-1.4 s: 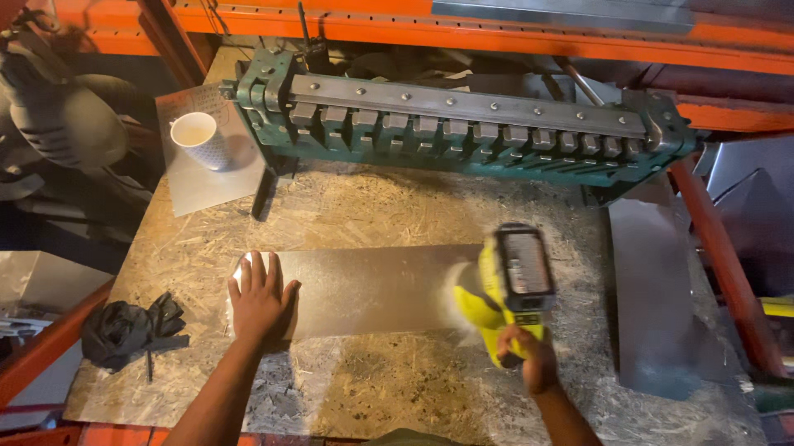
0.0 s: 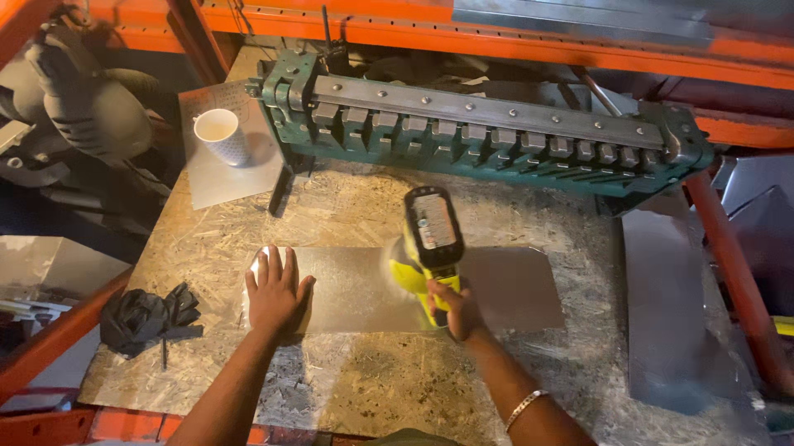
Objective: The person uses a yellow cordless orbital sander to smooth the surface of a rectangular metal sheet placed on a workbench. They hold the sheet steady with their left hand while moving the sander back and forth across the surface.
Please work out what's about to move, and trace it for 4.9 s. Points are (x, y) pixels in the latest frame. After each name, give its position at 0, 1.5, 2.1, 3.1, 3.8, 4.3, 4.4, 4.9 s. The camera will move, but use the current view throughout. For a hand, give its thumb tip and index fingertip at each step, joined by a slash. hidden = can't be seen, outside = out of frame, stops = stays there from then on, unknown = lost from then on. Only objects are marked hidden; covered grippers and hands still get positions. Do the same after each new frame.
yellow cordless orbital sander: (426, 256) (583, 306) (546, 263) (552, 291) (483, 263) (452, 300) (467, 300) (546, 287)
right hand: (428, 279)/(429, 290) (592, 334)/(581, 346) (554, 279)/(551, 287) (560, 319)/(546, 334) (491, 284)/(483, 302) (471, 339)/(475, 361) (483, 343)/(482, 356) (554, 314)/(543, 331)

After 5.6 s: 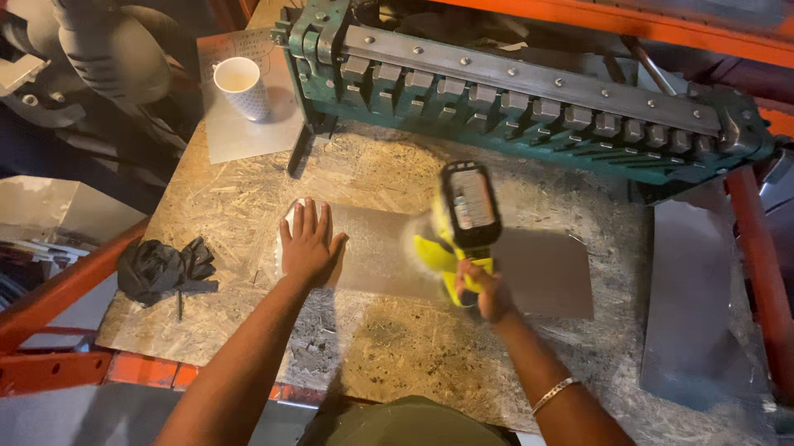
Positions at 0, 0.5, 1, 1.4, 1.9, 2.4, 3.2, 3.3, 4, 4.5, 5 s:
yellow cordless orbital sander: (458, 233) (438, 266) (570, 286) (622, 286) (554, 253) (435, 225) (473, 234) (499, 236) (613, 280) (593, 280) (519, 242)
right hand: (461, 263)/(461, 273) (453, 311)/(458, 305) (577, 322)/(562, 331) (629, 310)/(610, 325) (563, 274)/(548, 288) (436, 255)/(439, 259) (480, 265)/(482, 275) (506, 264)/(498, 278) (622, 306)/(605, 322) (594, 307)/(589, 312) (523, 264)/(513, 281)

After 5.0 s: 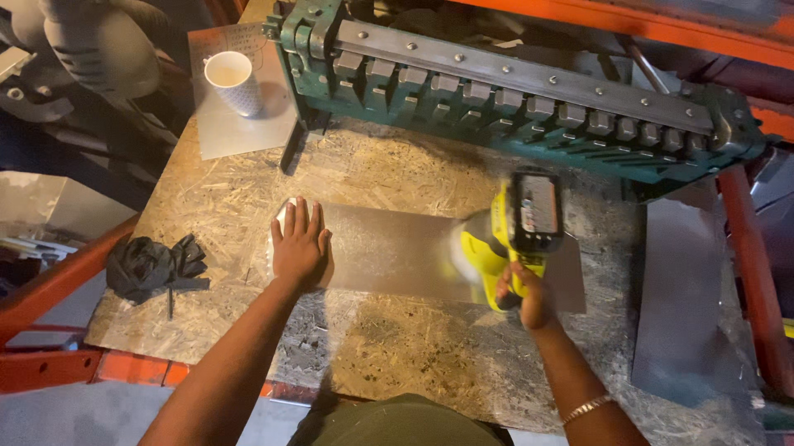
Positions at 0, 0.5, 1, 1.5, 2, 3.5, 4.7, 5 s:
yellow cordless orbital sander: (512, 239) (419, 219) (422, 239) (538, 242) (610, 263) (402, 240) (628, 281) (623, 288)
right hand: (516, 262)/(506, 278) (423, 250)/(424, 258) (428, 274)/(444, 269) (552, 259)/(535, 276) (616, 286)/(596, 303) (413, 277)/(414, 275) (631, 298)/(616, 314) (622, 303)/(606, 322)

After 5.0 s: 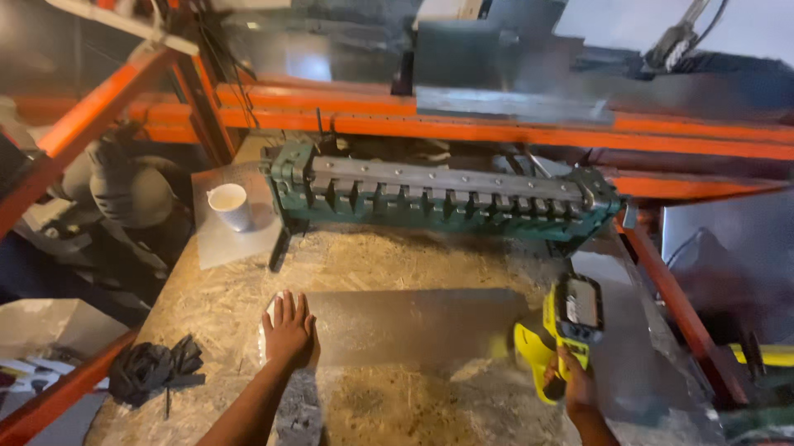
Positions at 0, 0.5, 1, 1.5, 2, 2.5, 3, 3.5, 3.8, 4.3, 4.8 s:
yellow cordless orbital sander: (558, 334) (505, 335) (451, 323) (466, 324) (506, 312) (503, 296) (420, 299) (383, 294) (377, 290) (396, 283) (373, 287)
left hand: (312, 316)/(301, 293) (312, 319)/(302, 296) (321, 318)/(309, 294) (321, 338)/(308, 311) (314, 335)/(301, 313) (307, 357)/(297, 323) (311, 346)/(301, 316) (308, 351)/(300, 317) (398, 317)/(382, 324) (410, 325)/(406, 326) (386, 325)/(383, 327)
right hand: (561, 347)/(554, 368) (510, 356)/(506, 372) (459, 348)/(463, 368) (478, 353)/(484, 369) (516, 339)/(510, 352) (505, 320)/(505, 327) (420, 323)/(420, 333) (380, 320)/(381, 331) (388, 334)/(377, 337) (472, 329)/(500, 307) (475, 328)/(502, 307)

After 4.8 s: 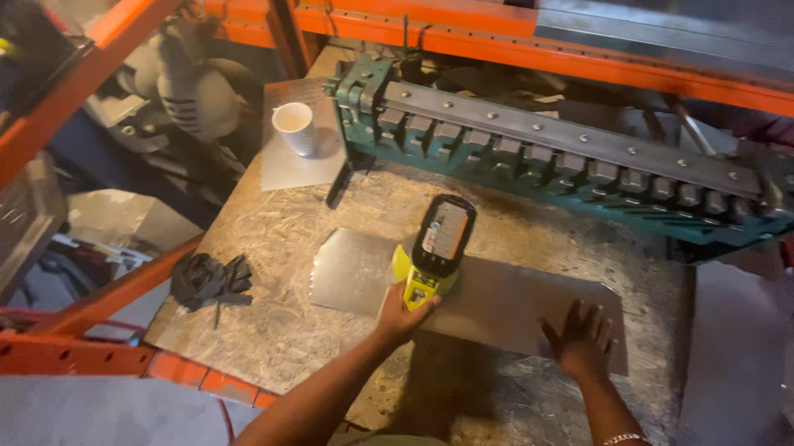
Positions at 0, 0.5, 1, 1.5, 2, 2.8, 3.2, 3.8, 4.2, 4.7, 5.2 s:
yellow cordless orbital sander: (432, 251) (343, 231) (359, 241) (433, 243) (467, 267) (330, 241) (334, 254) (312, 257) (328, 257) (356, 228) (322, 266)
left hand: (438, 298)/(434, 298) (355, 271)/(350, 274) (372, 282)/(370, 282) (447, 289)/(431, 296) (468, 321)/(458, 317) (347, 282)/(348, 278) (345, 300)/(343, 302) (329, 300)/(326, 300) (339, 302)/(335, 304) (366, 271)/(357, 279) (335, 312)/(328, 329)

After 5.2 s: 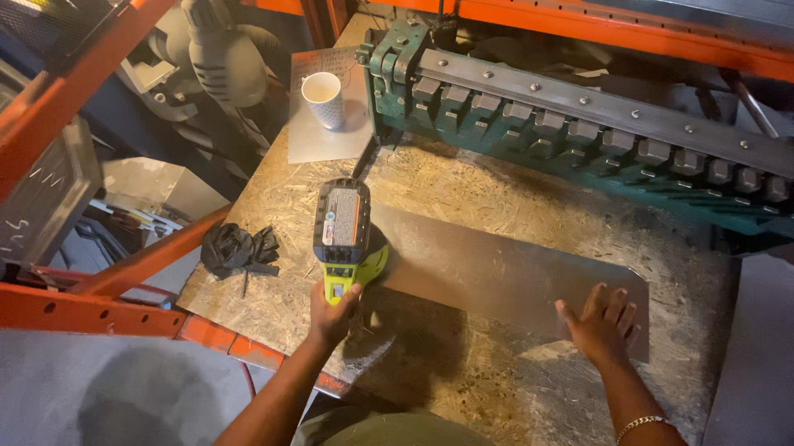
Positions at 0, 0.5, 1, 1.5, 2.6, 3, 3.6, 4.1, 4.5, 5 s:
yellow cordless orbital sander: (347, 240) (370, 202) (384, 244) (376, 214) (407, 246) (387, 211) (456, 233) (478, 262) (495, 268) (424, 227)
left hand: (359, 287)/(351, 303) (383, 244)/(381, 244) (392, 294)/(380, 296) (394, 256)/(383, 265) (413, 293)/(402, 298) (403, 253)/(389, 260) (463, 282)/(449, 284) (477, 320)/(465, 322) (487, 327)/(479, 321) (429, 272)/(419, 271)

